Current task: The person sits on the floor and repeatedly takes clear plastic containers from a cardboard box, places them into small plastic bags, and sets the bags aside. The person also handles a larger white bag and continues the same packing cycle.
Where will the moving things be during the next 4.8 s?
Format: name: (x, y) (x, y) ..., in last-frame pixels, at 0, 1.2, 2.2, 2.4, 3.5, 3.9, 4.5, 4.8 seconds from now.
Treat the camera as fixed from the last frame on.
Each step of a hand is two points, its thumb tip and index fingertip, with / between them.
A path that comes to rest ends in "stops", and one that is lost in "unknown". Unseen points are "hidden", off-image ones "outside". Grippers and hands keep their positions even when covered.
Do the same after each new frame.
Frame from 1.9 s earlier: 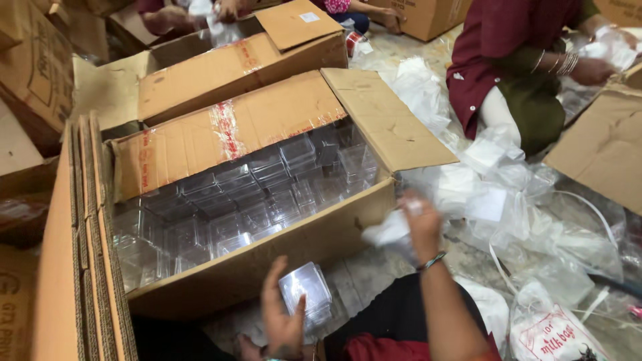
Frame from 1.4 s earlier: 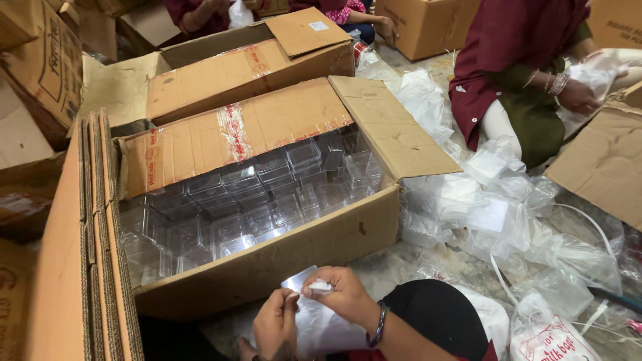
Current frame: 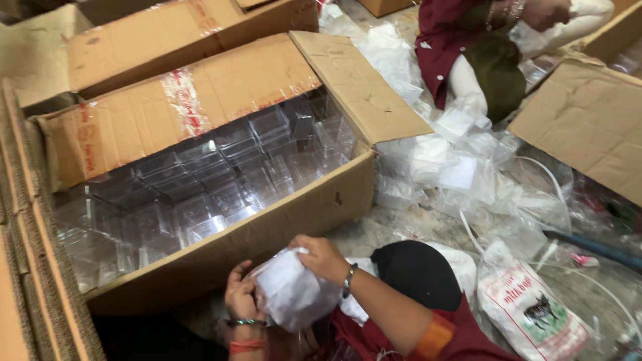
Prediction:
bunch of thin white plastic bags: (299, 293) (396, 196) (319, 297) (314, 285) (344, 290) (350, 288) (316, 302) (336, 315)
clear square plastic container: hidden (302, 258) (302, 258) (277, 265) (319, 251) (322, 247) (298, 277) (261, 292)
left hand: (251, 280)/(247, 262) (284, 259)/(258, 245) (252, 271)/(266, 271) (256, 264)/(260, 258) (304, 248)/(305, 243) (294, 235)/(294, 233) (278, 261)/(282, 252) (227, 274)/(235, 275)
right hand: (299, 253)/(292, 245) (431, 160)/(435, 158) (313, 267)/(312, 275) (307, 255)/(309, 255) (327, 242)/(325, 240) (327, 229)/(322, 225) (314, 254)/(304, 253) (297, 279)/(289, 269)

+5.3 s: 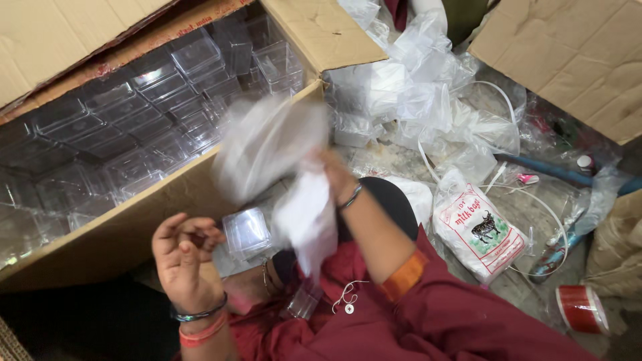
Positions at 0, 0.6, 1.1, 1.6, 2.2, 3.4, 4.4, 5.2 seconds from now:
bunch of thin white plastic bags: (309, 219) (292, 208) (272, 249) (278, 259) (277, 247) (287, 255) (332, 142) (272, 237)
clear square plastic container: (247, 233) (247, 233) (247, 233) (227, 234) (245, 223) (234, 237) hidden hidden
left hand: (185, 246)/(180, 222) (264, 234)/(227, 204) (229, 229)/(230, 231) (192, 231)/(198, 231) (228, 225)/(224, 210) (205, 227)/(204, 225) (266, 225)/(246, 212) (238, 213)/(235, 212)
right hand: (315, 156)/(292, 151) (296, 160)/(288, 156) (249, 215)/(252, 220) (256, 218)/(255, 217) (264, 207)/(255, 202) (248, 219)/(254, 218) (349, 90)/(356, 75) (258, 202)/(256, 202)

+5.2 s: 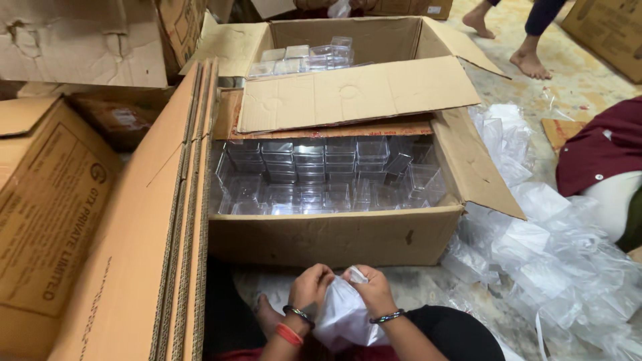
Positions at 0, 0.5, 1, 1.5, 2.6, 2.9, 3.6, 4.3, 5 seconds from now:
bunch of thin white plastic bags: (343, 316) (345, 315) (345, 316) (357, 333) (354, 328) (367, 347) (468, 281) (380, 314) (346, 338)
clear square plastic container: hidden hidden hidden (330, 286) (330, 300) (318, 291) hidden hidden hidden
clear square plastic container: hidden hidden hidden hidden hidden hidden outside (334, 308) (328, 311)
translucent plastic bag: hidden hidden hidden hidden hidden (322, 303) (545, 272) hidden hidden
left hand: (330, 276)/(327, 274) (328, 279)/(327, 278) (326, 273)/(326, 276) (315, 268)/(311, 265) (316, 273)/(315, 269) (300, 264)/(299, 262) outside (334, 296)/(328, 284) (323, 292)/(321, 296)
right hand: (348, 277)/(346, 277) (351, 273)/(342, 276) (353, 272)/(348, 278) (347, 276)/(352, 273) (344, 287)/(348, 284) (337, 288)/(339, 297) (548, 265)/(526, 257) (385, 263)/(383, 268) (343, 297)/(343, 302)

